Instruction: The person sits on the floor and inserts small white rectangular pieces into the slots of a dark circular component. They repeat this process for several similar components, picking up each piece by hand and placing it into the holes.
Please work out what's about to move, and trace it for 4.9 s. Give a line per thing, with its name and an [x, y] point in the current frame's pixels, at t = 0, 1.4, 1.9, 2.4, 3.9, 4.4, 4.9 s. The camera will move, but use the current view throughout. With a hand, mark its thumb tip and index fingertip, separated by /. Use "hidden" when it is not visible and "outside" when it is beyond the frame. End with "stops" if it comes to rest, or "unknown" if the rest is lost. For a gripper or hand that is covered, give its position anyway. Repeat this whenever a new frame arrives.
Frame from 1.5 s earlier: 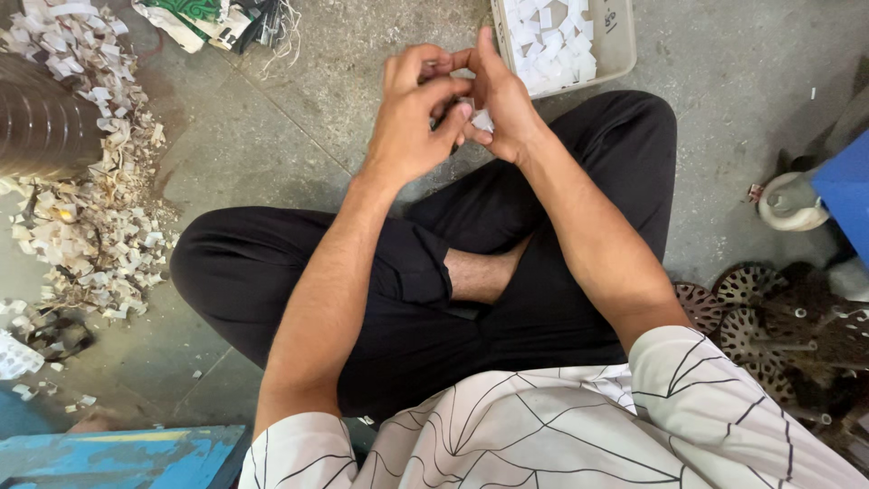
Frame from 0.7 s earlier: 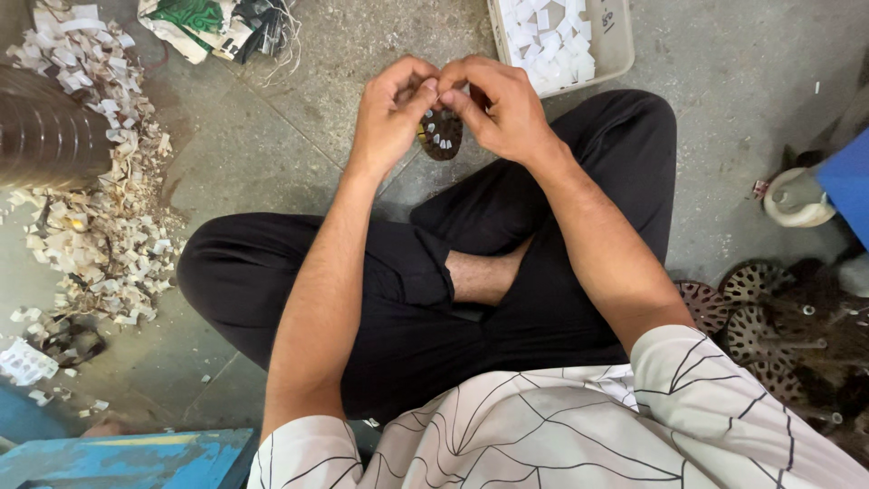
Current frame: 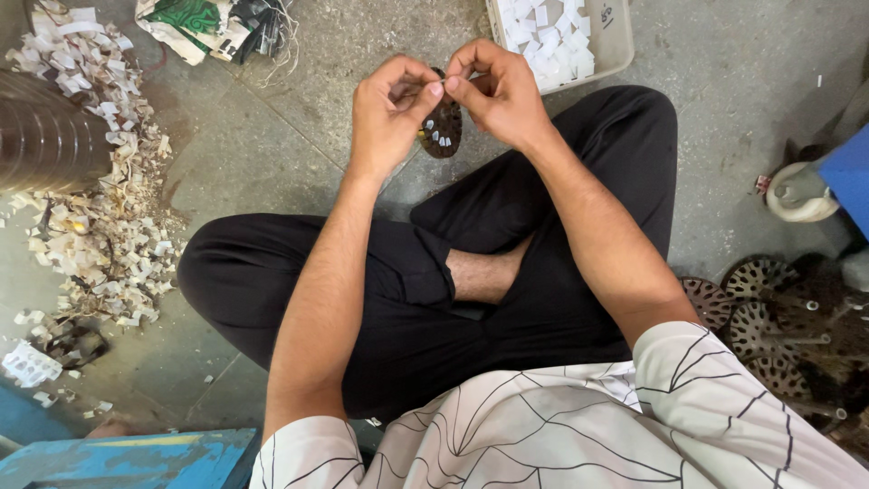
dark slotted circular stator core: [440, 115] [425, 101] [432, 108] [434, 110] hidden [443, 117] [443, 117]
small white rectangular insulation piece: [443, 84] hidden [429, 100] [427, 105] hidden hidden hidden
small white rectangular insulation piece: hidden hidden hidden hidden [473, 115] [440, 78] [433, 69]
left hand: [439, 85]/[435, 84] [406, 81]/[409, 85] [410, 90]/[411, 87] [408, 110]/[412, 91] [469, 118]/[467, 106] [437, 79]/[433, 75] [430, 72]/[430, 66]
right hand: [449, 83]/[455, 80] [434, 91]/[429, 83] [438, 107]/[435, 87] [435, 107]/[435, 97] [485, 24]/[435, 63] [459, 56]/[447, 67] [440, 80]/[442, 72]

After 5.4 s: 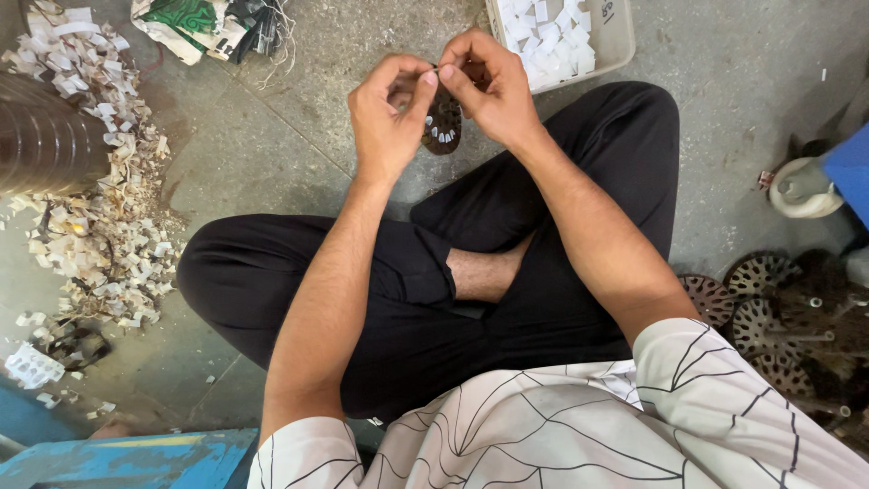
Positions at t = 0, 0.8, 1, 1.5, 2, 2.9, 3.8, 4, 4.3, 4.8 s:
dark slotted circular stator core: [440, 113] [432, 109] [427, 105] [422, 102] [427, 103] [441, 118] stops
small white rectangular insulation piece: [436, 69] [437, 75] [424, 89] [421, 93] [424, 98] hidden hidden hidden hidden hidden
small white rectangular insulation piece: hidden hidden hidden hidden hidden [460, 103] [435, 71] [433, 77] [431, 91] [426, 89]
handful of small white pieces: hidden hidden hidden hidden hidden [474, 115] hidden hidden hidden [464, 87]
left hand: [430, 74]/[428, 72] [416, 79]/[405, 68] [413, 82]/[408, 78] [403, 87]/[403, 84] [403, 109]/[401, 84] [449, 103]/[446, 96] [429, 76]/[430, 71] [427, 76]/[429, 76] [423, 87]/[425, 89] [421, 84]/[417, 91]
right hand: [443, 71]/[448, 69] [445, 82]/[445, 65] [435, 92]/[432, 80] [428, 99]/[426, 82] [430, 98]/[431, 90] [471, 29]/[427, 67] [444, 68]/[447, 67] [440, 72]/[443, 72] [437, 87]/[440, 87] [431, 90]/[435, 87]

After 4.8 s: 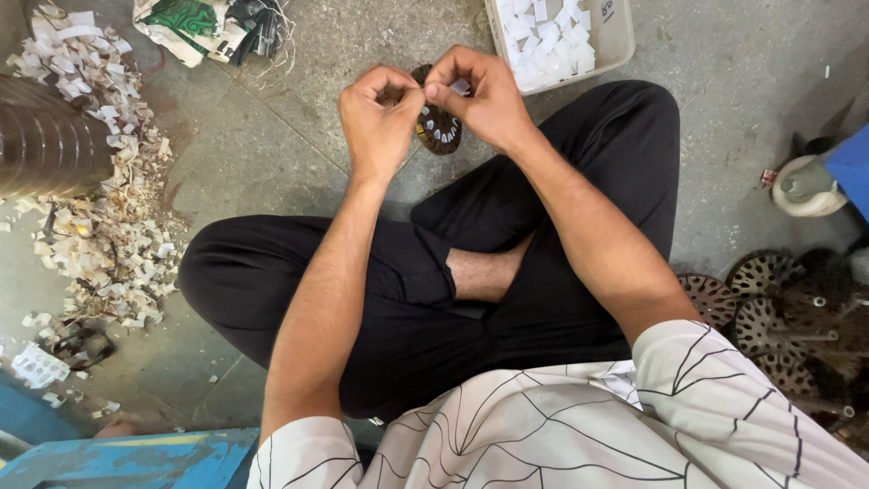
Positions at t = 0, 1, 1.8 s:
dark slotted circular stator core: [437, 113] [419, 106] [427, 112]

